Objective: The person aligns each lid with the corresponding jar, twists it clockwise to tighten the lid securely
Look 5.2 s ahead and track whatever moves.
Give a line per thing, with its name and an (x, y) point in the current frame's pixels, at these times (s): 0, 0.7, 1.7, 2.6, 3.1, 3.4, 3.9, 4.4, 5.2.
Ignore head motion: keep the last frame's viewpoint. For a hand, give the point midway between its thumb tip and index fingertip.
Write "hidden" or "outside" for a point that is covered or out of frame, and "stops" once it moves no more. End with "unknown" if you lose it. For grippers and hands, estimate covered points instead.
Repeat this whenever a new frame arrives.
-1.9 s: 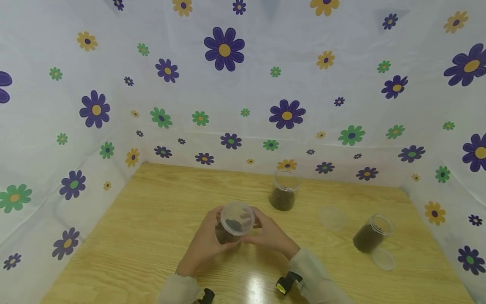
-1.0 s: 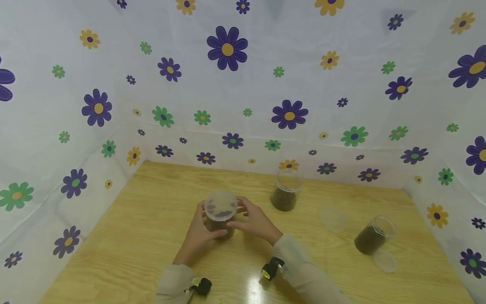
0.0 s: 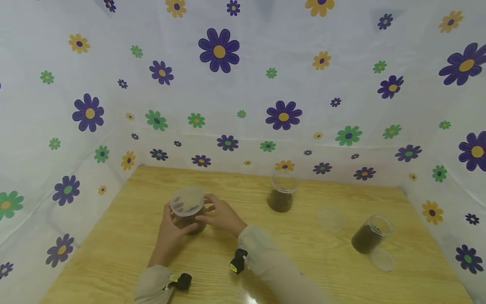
large lidded clear jar with dark contents: (189, 210) (163, 222) stops
medium clear jar with dark contents: (282, 192) (282, 192) (282, 192) (282, 192) (282, 192) (282, 192) (280, 192) (276, 197) (270, 208)
left hand: (184, 207) (159, 219) (151, 218) (235, 218) (253, 210) (255, 195) (264, 185) (263, 189) (256, 199)
right hand: (194, 204) (171, 216) (209, 225) (277, 226) (289, 213) (287, 199) (283, 187) (279, 191) (273, 202)

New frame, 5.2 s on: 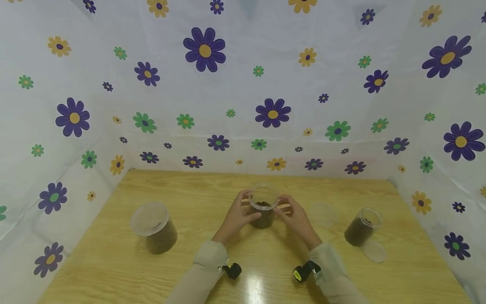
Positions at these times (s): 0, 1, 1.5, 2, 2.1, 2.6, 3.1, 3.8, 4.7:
clear round plastic lid: (323, 215) (320, 214) (320, 213) (320, 213) (320, 213) (317, 213) (308, 214) (300, 211) (296, 206)
left hand: (248, 198) (252, 202) (253, 203) (253, 204) (253, 204) (253, 206) (250, 207) (248, 205) (255, 208)
right hand: (266, 200) (298, 205) (301, 208) (302, 208) (302, 208) (298, 210) (291, 208) (284, 203) (283, 200)

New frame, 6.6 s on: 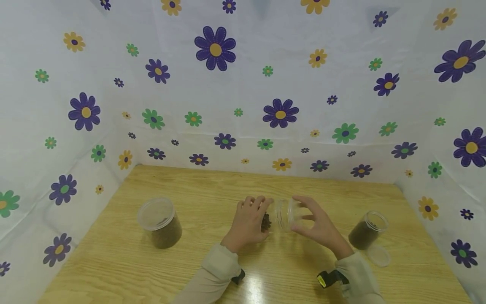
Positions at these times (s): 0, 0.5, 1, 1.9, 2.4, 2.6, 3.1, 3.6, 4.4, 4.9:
right hand: (281, 207) (279, 209) (274, 212) stops

